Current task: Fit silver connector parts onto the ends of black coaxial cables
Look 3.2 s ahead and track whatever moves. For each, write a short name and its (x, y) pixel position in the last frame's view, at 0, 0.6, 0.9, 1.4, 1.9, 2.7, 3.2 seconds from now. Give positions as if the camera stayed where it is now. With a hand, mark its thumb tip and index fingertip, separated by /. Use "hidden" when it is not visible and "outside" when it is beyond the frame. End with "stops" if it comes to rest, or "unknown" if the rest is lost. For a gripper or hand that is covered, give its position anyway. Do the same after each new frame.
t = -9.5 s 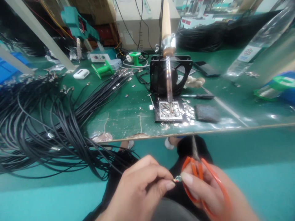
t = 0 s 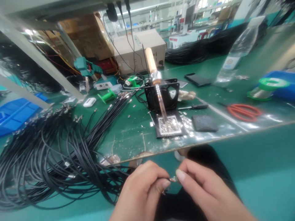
black coaxial cable: (166, 180) (166, 180) (165, 181) (164, 183) (165, 185) (163, 180) (159, 177)
small silver connector part: (175, 179) (174, 179) (172, 180) (171, 183) (172, 185) (170, 180) (171, 171)
left hand: (165, 178)/(169, 187) (165, 177)/(169, 188) (164, 179)/(168, 190) (161, 180)/(167, 192) (162, 186)/(168, 194) (160, 183)/(168, 187) (162, 179)/(167, 178)
right hand: (176, 171)/(183, 189) (176, 170)/(177, 182) (185, 178)/(170, 177) (181, 179)/(175, 189) (179, 175)/(179, 188) (179, 177)/(173, 185) (180, 170)/(177, 180)

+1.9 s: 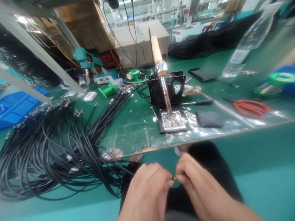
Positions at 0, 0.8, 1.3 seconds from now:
black coaxial cable: (168, 179) (166, 175) (162, 172)
small silver connector part: (175, 179) (174, 174) (174, 166)
left hand: (165, 180)/(171, 188) (163, 177)/(171, 181) (165, 173)/(170, 172)
right hand: (183, 169)/(183, 182) (183, 171)/(177, 179) (184, 164)/(181, 174)

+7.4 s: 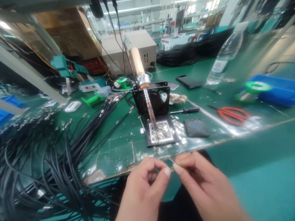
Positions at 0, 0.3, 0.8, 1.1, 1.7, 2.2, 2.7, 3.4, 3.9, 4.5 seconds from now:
black coaxial cable: (164, 171) (163, 171) (162, 170) (161, 170) (161, 169) (159, 160) (158, 157) (158, 152) (156, 148) (156, 147)
small silver connector part: (173, 163) (172, 163) (171, 162) (170, 162) (170, 162) (168, 158) (168, 157) (165, 151) (162, 146) (162, 145)
left hand: (169, 167)/(169, 177) (167, 167)/(170, 177) (169, 167)/(166, 177) (168, 165)/(164, 176) (167, 164)/(164, 176) (164, 156)/(159, 167) (163, 153)/(160, 162) (161, 148)/(157, 158) (159, 143)/(156, 153) (159, 143)/(155, 153)
right hand: (176, 167)/(174, 174) (174, 168)/(174, 173) (174, 168)/(173, 173) (173, 165)/(172, 170) (173, 164)/(172, 168) (175, 164)/(174, 170) (174, 163)/(172, 166) (172, 156)/(169, 156) (169, 152)/(165, 152) (170, 148)/(165, 151)

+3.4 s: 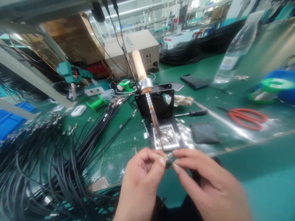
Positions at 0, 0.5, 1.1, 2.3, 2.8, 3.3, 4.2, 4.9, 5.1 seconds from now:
black coaxial cable: (163, 161) (161, 157) stops
small silver connector part: (170, 160) (168, 155) (167, 154) (166, 154) (166, 154) (165, 154) (165, 153) (166, 155) (166, 156)
left hand: (166, 157)/(162, 168) (164, 152)/(161, 162) (163, 151)/(160, 162) (163, 151)/(161, 161) (163, 151)/(161, 162) (163, 151)/(161, 161) (164, 150)/(163, 160) (164, 152)/(160, 162) (163, 152)/(160, 162)
right hand: (178, 166)/(175, 166) (175, 161)/(171, 161) (176, 158)/(170, 161) (173, 157)/(168, 159) (173, 158)/(167, 159) (173, 154)/(167, 157) (168, 149)/(169, 156) (169, 151)/(170, 157) (171, 152)/(172, 159)

